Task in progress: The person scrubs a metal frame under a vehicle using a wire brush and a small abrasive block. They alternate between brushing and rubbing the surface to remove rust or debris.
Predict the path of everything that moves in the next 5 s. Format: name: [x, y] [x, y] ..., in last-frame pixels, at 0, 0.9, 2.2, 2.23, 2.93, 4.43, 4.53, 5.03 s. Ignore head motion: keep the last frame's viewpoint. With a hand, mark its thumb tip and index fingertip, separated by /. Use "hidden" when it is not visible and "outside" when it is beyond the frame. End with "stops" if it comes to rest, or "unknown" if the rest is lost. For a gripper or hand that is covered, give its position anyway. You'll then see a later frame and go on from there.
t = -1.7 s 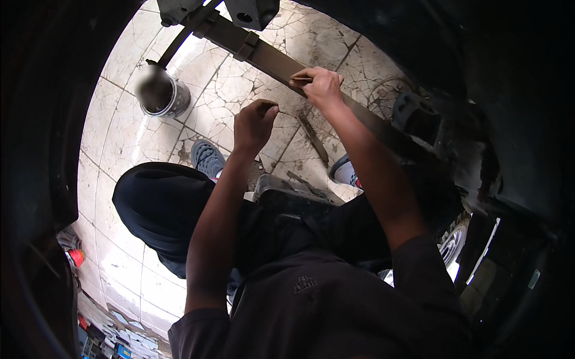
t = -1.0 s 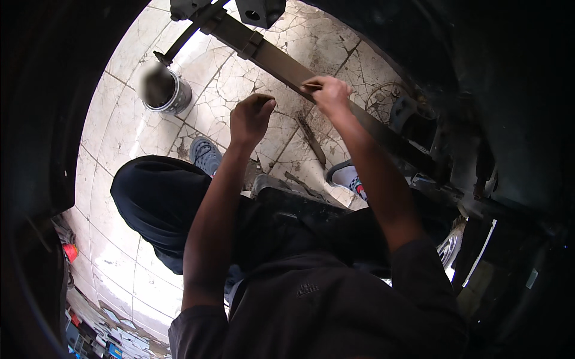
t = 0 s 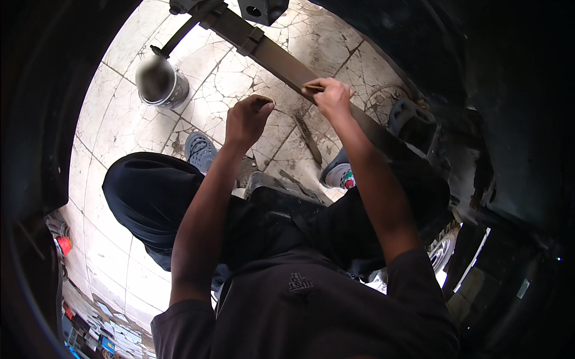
small folded abrasive pad: [313, 88] [312, 88] [326, 99] [326, 99] [337, 125] [328, 110] [325, 102] [320, 96]
brown sandpaper piece: [264, 102] [272, 94] [268, 100] [267, 100] [281, 95] [294, 48] [291, 47] hidden
left hand: [273, 104]/[270, 103] [279, 97]/[276, 95] [277, 101]/[273, 99] [276, 102]/[273, 100] [289, 97]/[284, 94] [296, 53]/[298, 46] [291, 53]/[293, 47] [289, 44]/[283, 46]
right hand: [308, 89]/[308, 87] [306, 88]/[308, 86] [312, 96]/[315, 93] [316, 98]/[318, 97] [324, 122]/[328, 118] [319, 108]/[323, 107] [318, 100]/[321, 97] [318, 93]/[319, 90]

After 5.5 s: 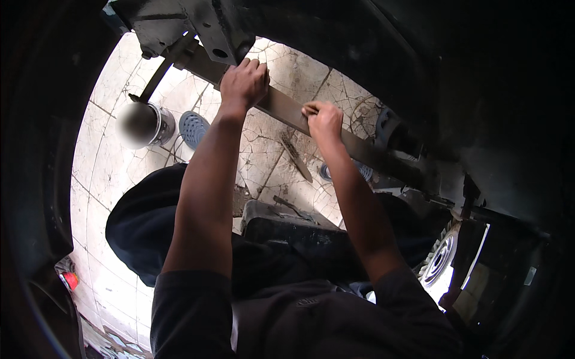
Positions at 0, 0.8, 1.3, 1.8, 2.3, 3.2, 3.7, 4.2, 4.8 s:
small folded abrasive pad: [310, 109] [309, 112] [300, 122] [305, 106] [308, 119] [312, 111] [311, 108] [310, 106] [297, 98]
right hand: [310, 112]/[306, 109] [304, 115]/[303, 112] [298, 120]/[297, 119] [302, 108]/[301, 106] [299, 116]/[301, 115] [302, 109]/[303, 108] [302, 109]/[304, 107] [301, 109]/[303, 105] [288, 100]/[290, 97]

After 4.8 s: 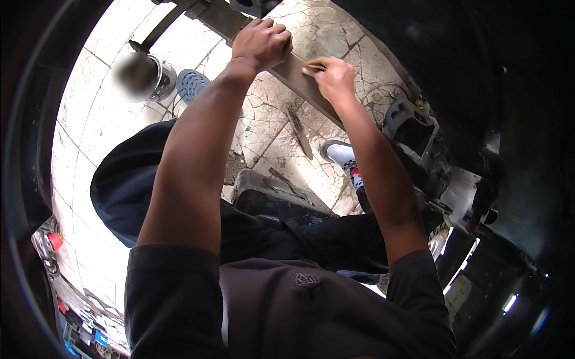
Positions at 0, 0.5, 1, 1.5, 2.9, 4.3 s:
small folded abrasive pad: [314, 67] [312, 81] [312, 84] [314, 91] [305, 87] [309, 79]
right hand: [304, 68]/[306, 65] [304, 76]/[305, 76] [304, 86]/[307, 84] [306, 91]/[310, 87] [301, 83]/[304, 79] [300, 79]/[304, 79]

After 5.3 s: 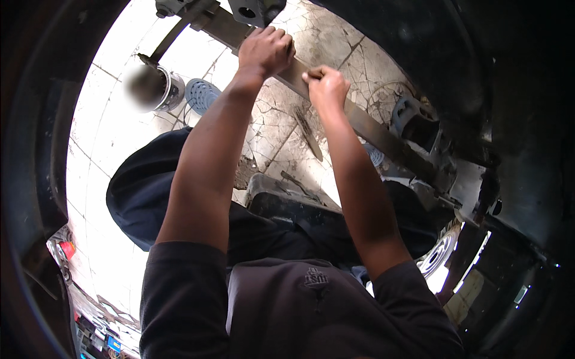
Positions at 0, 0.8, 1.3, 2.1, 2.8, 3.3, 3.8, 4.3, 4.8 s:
wooden-handled wire brush: [308, 134] [308, 134] [308, 134] [308, 134] [304, 126] [299, 133] [287, 141] [339, 117] [323, 81]
small folded abrasive pad: [314, 74] [309, 76] [309, 77] [311, 168] hidden hidden hidden hidden hidden
brown sandpaper piece: hidden hidden hidden hidden [266, 159] [264, 166] [268, 153] [272, 150] [277, 149]
left hand: [291, 43]/[283, 43] [289, 45]/[282, 45] [289, 42]/[282, 43] [292, 45]/[286, 42] [272, 140]/[270, 146] [270, 144]/[269, 147] [270, 125]/[275, 135] [275, 124]/[283, 130] [279, 126]/[285, 131]
right hand: [304, 73]/[310, 73] [299, 79]/[306, 78] [299, 76]/[305, 76] [302, 165]/[307, 160] [290, 142]/[296, 133] [304, 155]/[306, 146] [293, 175]/[300, 166] [334, 140]/[348, 119] [317, 98]/[336, 77]

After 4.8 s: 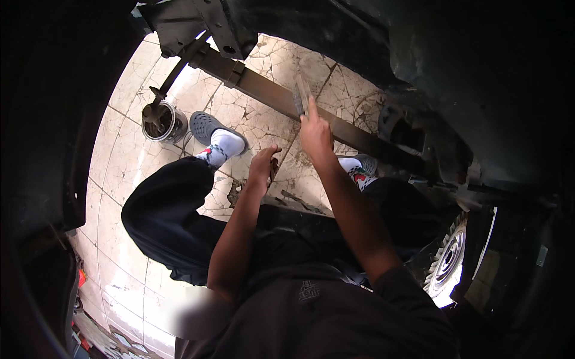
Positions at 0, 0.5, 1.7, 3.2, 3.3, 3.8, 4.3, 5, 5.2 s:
wooden-handled wire brush: [305, 101] [304, 104] [289, 104] [277, 109] [272, 97] [249, 85] [249, 95] [290, 96] [293, 91]
brown sandpaper piece: [273, 168] [282, 163] [256, 161] [227, 161] [214, 157] [190, 155] [203, 164] [227, 163] [223, 162]
left hand: [272, 147]/[279, 152] [282, 139]/[289, 143] [245, 139]/[251, 136] [213, 142]/[222, 137] [196, 135]/[209, 131] [179, 128]/[192, 127] [194, 125]/[204, 125] [223, 131]/[231, 131] [219, 130]/[227, 130]
right hand: [302, 117]/[315, 96] [298, 123]/[313, 101] [276, 122]/[298, 103] [266, 127]/[286, 104] [258, 120]/[280, 98] [235, 110]/[258, 87] [237, 123]/[259, 98] [288, 119]/[300, 93] [289, 115]/[302, 91]

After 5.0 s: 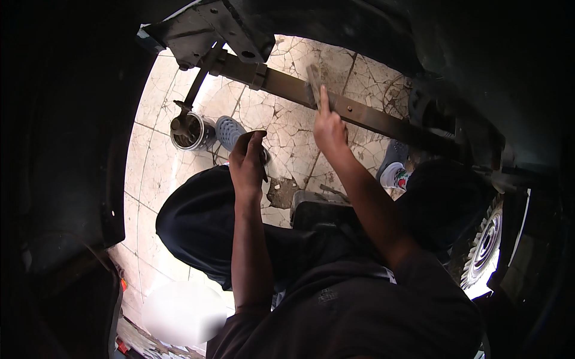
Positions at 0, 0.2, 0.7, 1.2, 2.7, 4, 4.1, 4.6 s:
wooden-handled wire brush: [317, 91] [319, 85] [338, 91] [336, 149] [327, 181] stops
brown sandpaper piece: [263, 165] [259, 165] [274, 164] [304, 159] [335, 157] [313, 138] [320, 136] [346, 151]
left hand: [255, 135]/[263, 133] [251, 133]/[260, 132] [273, 132]/[277, 134] [306, 126]/[304, 130] [334, 151]/[341, 130] [312, 149]/[300, 134] [317, 144]/[305, 123] [343, 149]/[350, 136]
right hand: [318, 114]/[327, 86] [319, 110]/[328, 84] [335, 111]/[348, 87] [337, 171]/[342, 147] [356, 177]/[354, 147] [300, 145]/[304, 137] [316, 147]/[319, 139] [348, 163]/[348, 151]

